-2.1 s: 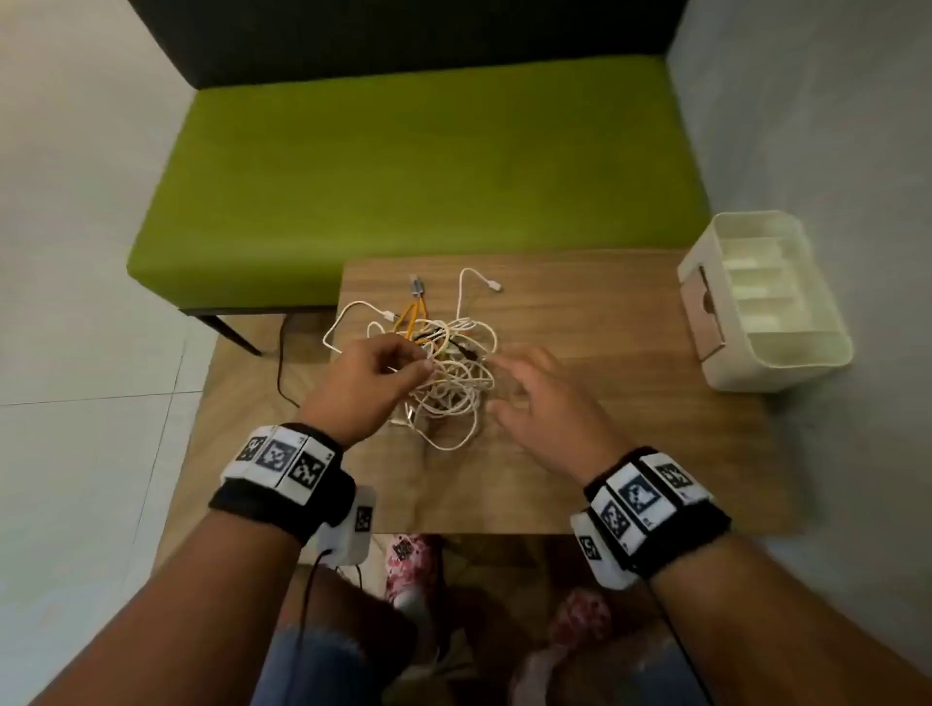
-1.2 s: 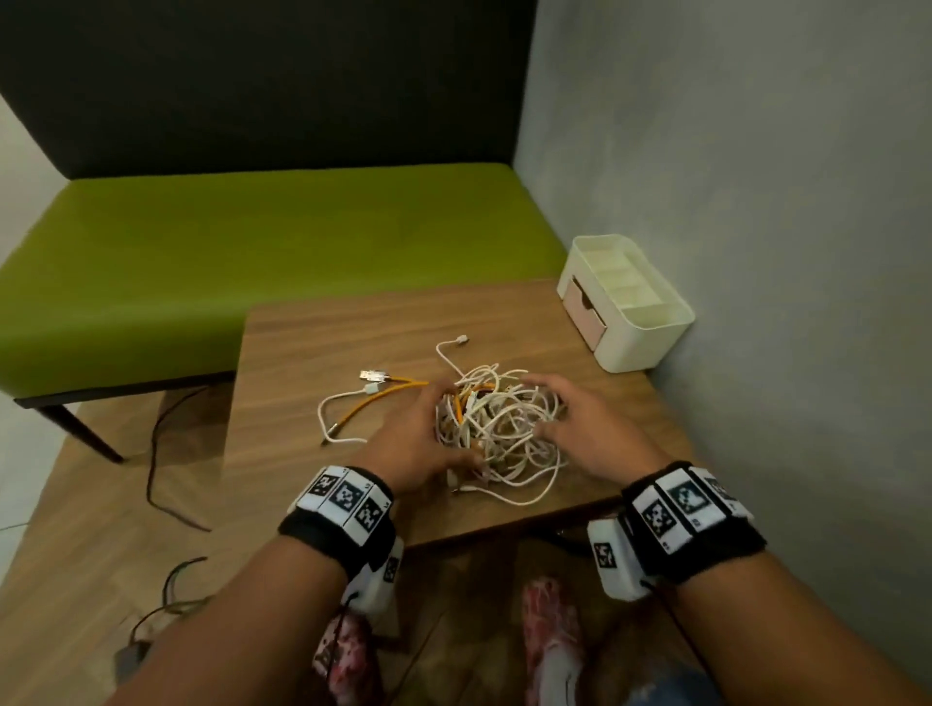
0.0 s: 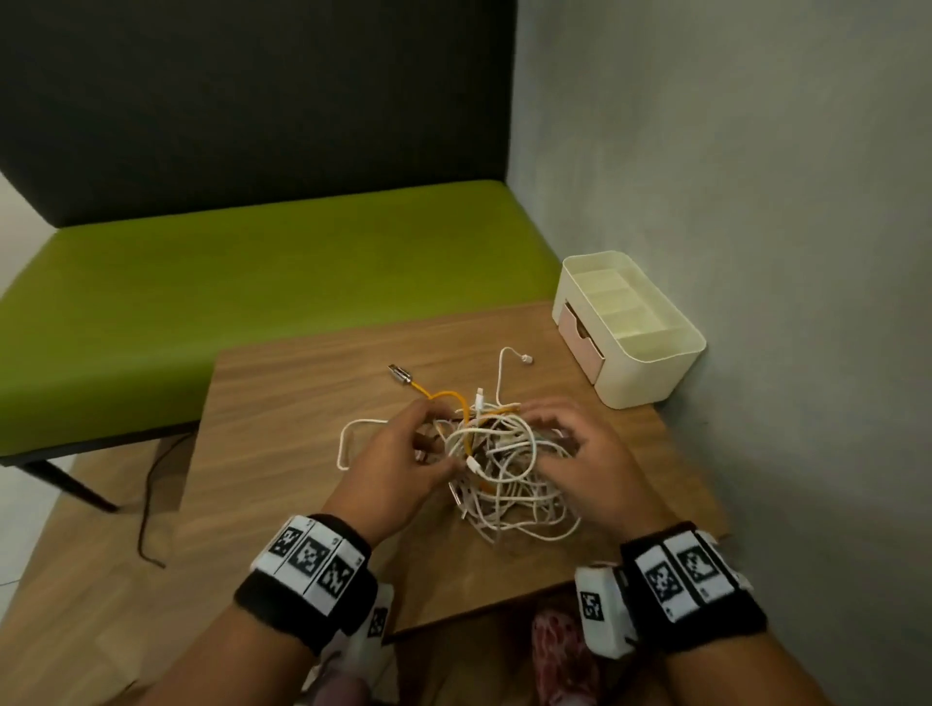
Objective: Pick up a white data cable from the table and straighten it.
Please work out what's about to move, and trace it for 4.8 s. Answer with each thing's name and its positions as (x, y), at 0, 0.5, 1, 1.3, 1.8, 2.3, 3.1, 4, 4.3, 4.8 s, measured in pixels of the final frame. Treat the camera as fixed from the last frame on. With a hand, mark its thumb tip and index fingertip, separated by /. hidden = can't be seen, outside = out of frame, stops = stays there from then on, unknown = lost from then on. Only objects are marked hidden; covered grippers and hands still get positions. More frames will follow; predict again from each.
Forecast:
tangled bundle of white cables: (505, 469) (475, 430) (465, 436) (494, 432) (461, 428) (479, 430) (489, 454) (464, 448) (465, 489) (482, 469)
white data cable: hidden hidden hidden (383, 448) (415, 422) (399, 434) (435, 375) (372, 435) (429, 437) (417, 400)
orange data cable: (454, 400) (459, 363) (436, 374) (426, 375) (426, 375) (426, 375) (432, 400) (428, 451) stops
black data cable: hidden (416, 440) (405, 443) (410, 575) stops
left hand: (465, 460)/(460, 421) (412, 440)/(413, 433) (418, 419)/(418, 398) (351, 430)/(360, 393) (401, 439)/(400, 433) (391, 451)/(396, 431) (418, 399)/(420, 407) (299, 339)/(337, 371) (451, 450)/(449, 462) (380, 360)/(380, 406)
right hand: (530, 450)/(515, 421) (521, 356)/(517, 345) (459, 427)/(459, 391) (534, 381)/(525, 380) (456, 425)/(455, 428) (483, 421)/(491, 429) (431, 366)/(436, 379) (467, 430)/(469, 445) (434, 440)/(420, 439) (489, 391)/(481, 414)

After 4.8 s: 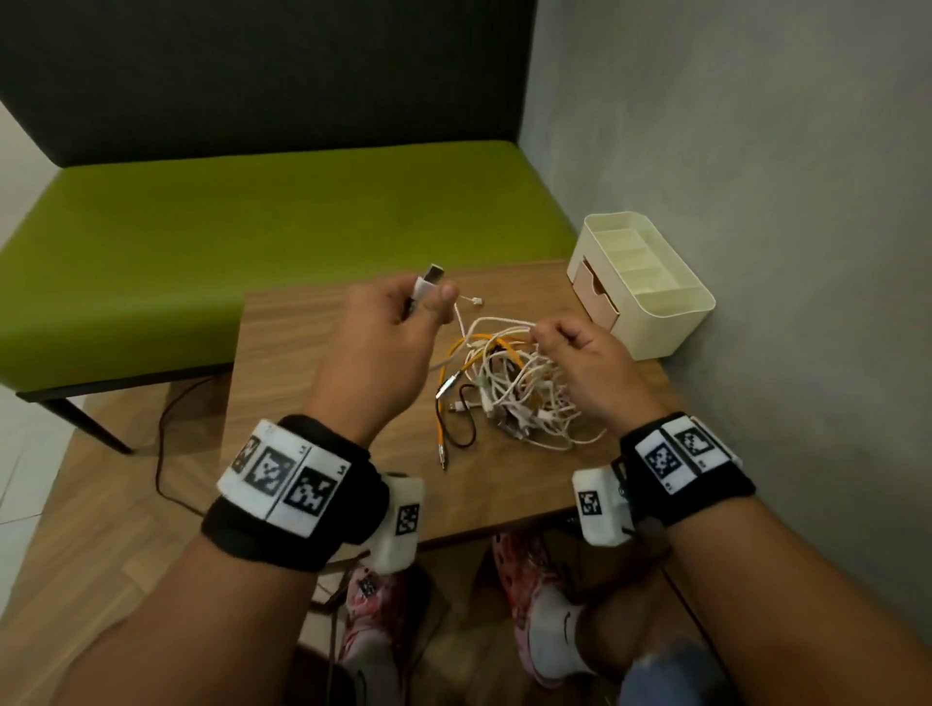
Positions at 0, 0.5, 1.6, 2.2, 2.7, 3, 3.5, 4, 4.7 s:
tangled bundle of white cables: (524, 387) (524, 387) (527, 398) (545, 398) stops
white data cable: (473, 326) (515, 310) (523, 296) (525, 297) (526, 254) (522, 300) (498, 267) (520, 304) (467, 475)
left hand: (449, 285)/(448, 326) (504, 298)/(495, 333) (510, 250)/(504, 305) (513, 275)/(501, 328) (480, 262)/(472, 313) (524, 304)/(507, 345) (467, 288)/(459, 308) (505, 281)/(487, 308) (504, 304)/(504, 350)
right hand: (533, 324)/(524, 344) (511, 305)/(516, 312) (533, 323)/(513, 362) (519, 285)/(515, 295) (571, 260)/(558, 272) (534, 292)/(527, 306) (541, 272)/(530, 291) (542, 296)/(533, 300) (534, 479)/(528, 486)

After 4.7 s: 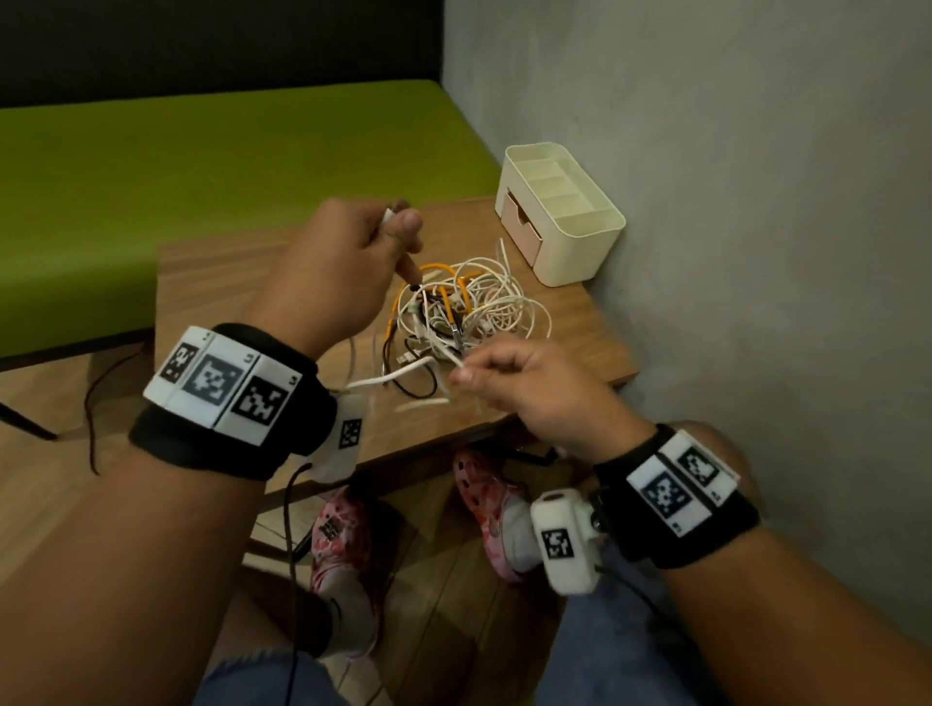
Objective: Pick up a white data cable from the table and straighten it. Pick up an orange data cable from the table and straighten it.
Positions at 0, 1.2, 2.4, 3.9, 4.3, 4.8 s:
tangled bundle of white cables: (473, 306) (473, 306) (473, 306) (471, 338) (477, 331) (477, 331)
white data cable: (396, 373) (415, 391) (458, 381) (414, 383) (410, 380) (397, 379)
orange data cable: (434, 274) (448, 266) (440, 260) (450, 258) (443, 258) (425, 267)
left hand: (414, 207)/(419, 253) (414, 291)/(425, 306) (494, 278)/(505, 263) (429, 238)/(424, 263) (438, 250)/(433, 275) (379, 259)/(369, 291)
right hand: (459, 372)/(454, 378) (516, 265)/(521, 267) (508, 265)/(512, 252) (473, 297)/(467, 282) (464, 279)/(452, 259) (472, 278)/(463, 275)

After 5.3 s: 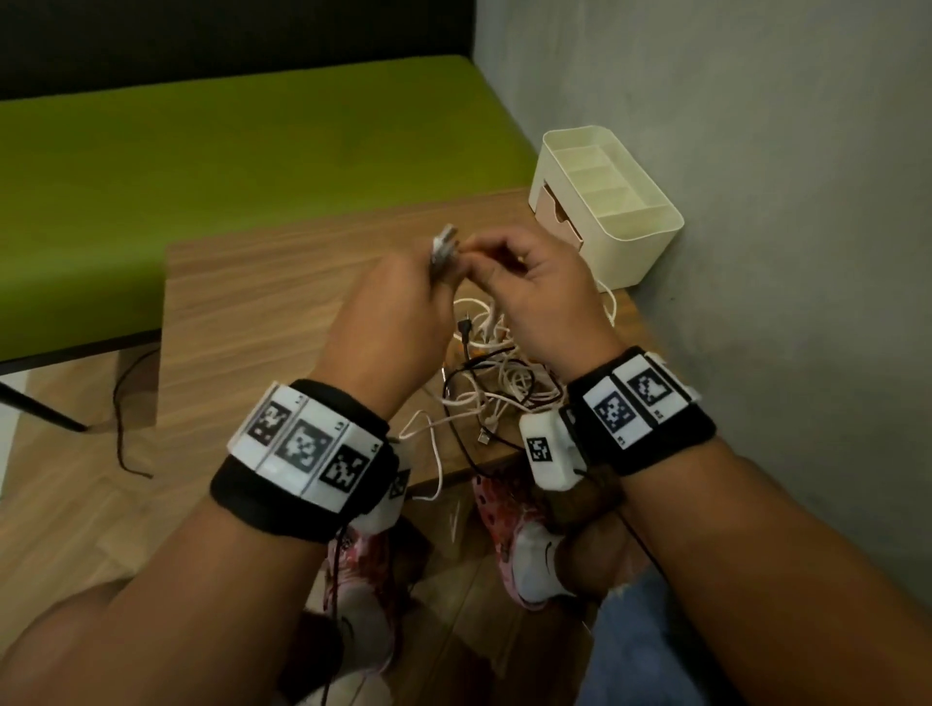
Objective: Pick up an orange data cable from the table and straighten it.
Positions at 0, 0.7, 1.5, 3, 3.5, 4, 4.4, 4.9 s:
tangled bundle of white cables: (507, 367) (507, 367) (511, 347) (458, 311) stops
white data cable: (422, 425) (421, 430) (425, 423) (410, 435) (444, 447) (410, 448) (428, 444) (409, 453)
orange data cable: (466, 250) (443, 294) (443, 319) (424, 302) (440, 311) (422, 349) (432, 340) (407, 307)
left hand: (469, 257)/(471, 282) (409, 275)/(421, 290) (416, 250)/(428, 287) (367, 300)/(373, 329) (442, 276)/(440, 313) (412, 273)/(426, 284) (422, 275)/(430, 314) (357, 302)/(379, 330)
right hand: (461, 256)/(457, 242) (472, 293)/(465, 302) (466, 268)/(458, 279) (474, 289)/(465, 288) (460, 297)/(457, 312) (452, 319)/(447, 319) (450, 322)/(452, 326) (490, 285)/(486, 276)

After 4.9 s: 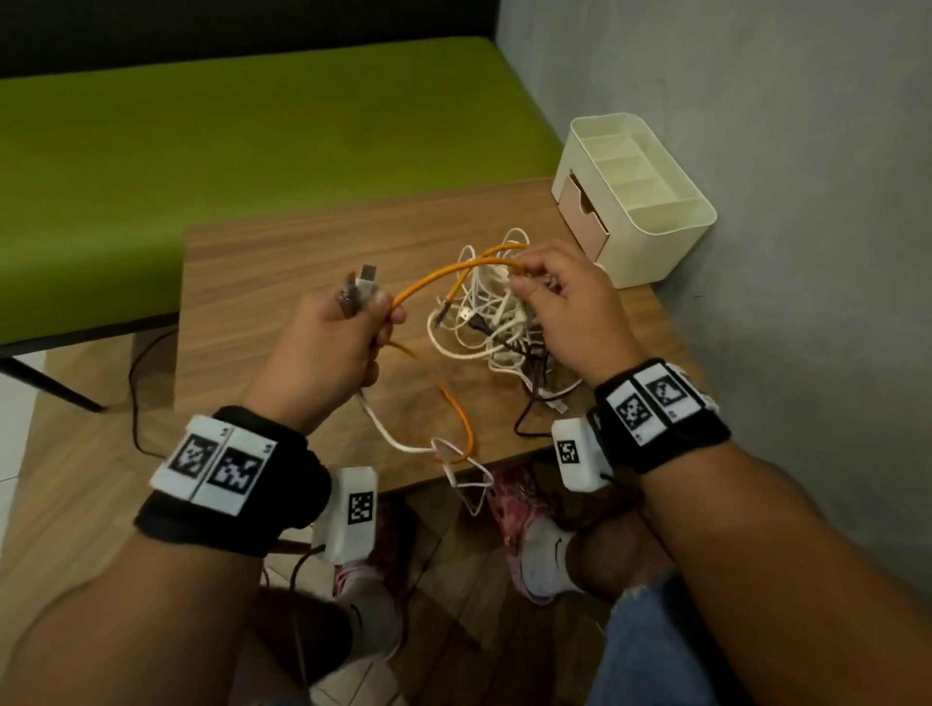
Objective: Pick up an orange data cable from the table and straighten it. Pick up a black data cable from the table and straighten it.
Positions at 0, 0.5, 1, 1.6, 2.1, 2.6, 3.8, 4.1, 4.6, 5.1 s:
white data cable: (430, 448) (450, 454) (447, 428) (440, 455) (435, 447) (522, 524) (469, 570) (457, 548) (426, 501) (430, 500)
orange data cable: (430, 298) (469, 276) (432, 285) (379, 265) (454, 316) (571, 355) (450, 555) (474, 510) (433, 474) (430, 474)
black data cable: (530, 390) (530, 390) (530, 390) (530, 390) (530, 390) (530, 390) (530, 390) (530, 390) (547, 359) (531, 355)
left hand: (380, 293)/(402, 321) (465, 297)/(467, 309) (425, 212)/(443, 255) (459, 294)/(474, 256) (417, 254)/(430, 296) (561, 316)/(579, 351) (493, 441)/(516, 440) (490, 440)/(507, 444) (428, 388)/(444, 386) (425, 376)/(442, 387)
right hand: (515, 278)/(511, 268) (487, 294)/(478, 280) (510, 316)/(508, 313) (488, 298)/(478, 276) (497, 324)/(489, 293) (568, 362)/(552, 356) (533, 452)/(529, 409) (496, 421)/(497, 409) (504, 382)/(505, 369) (533, 374)/(525, 368)

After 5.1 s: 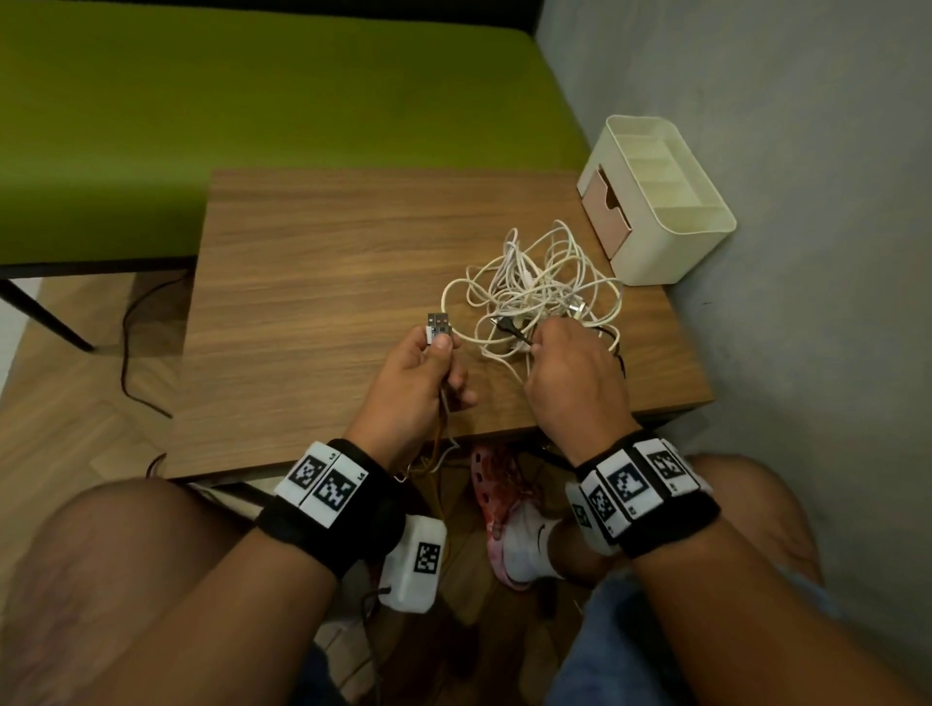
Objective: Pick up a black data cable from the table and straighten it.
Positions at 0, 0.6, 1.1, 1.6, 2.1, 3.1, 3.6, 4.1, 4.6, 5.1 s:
white data cable: (437, 454) (441, 454) (464, 449) (465, 446) (476, 435) (449, 421) (418, 448) (418, 458) (420, 507) (434, 473)
orange data cable: (440, 429) (438, 454) (453, 446) (456, 443) (457, 440) (437, 421) (423, 428) (452, 310) (360, 429) (486, 308)
black data cable: (546, 332) (527, 360) (528, 356) (525, 331) (502, 345) (491, 342) (511, 356) (505, 337) (467, 310) (512, 336)
left hand: (445, 334)/(461, 347) (455, 317)/(475, 325) (466, 295)/(482, 299) (467, 285)/(481, 287) (501, 279)/(505, 290) (425, 226)/(433, 263) (525, 301)/(511, 314) (505, 324)/(496, 345) (407, 263)/(398, 296) (521, 315)/(506, 338)
right hand: (547, 349)/(540, 343) (539, 324)/(527, 320) (539, 314)/(529, 315) (528, 304)/(517, 298) (503, 324)/(495, 326) (500, 340)/(492, 306) (512, 321)/(496, 335) (518, 316)/(485, 330) (523, 326)/(523, 333) (519, 316)/(523, 331)

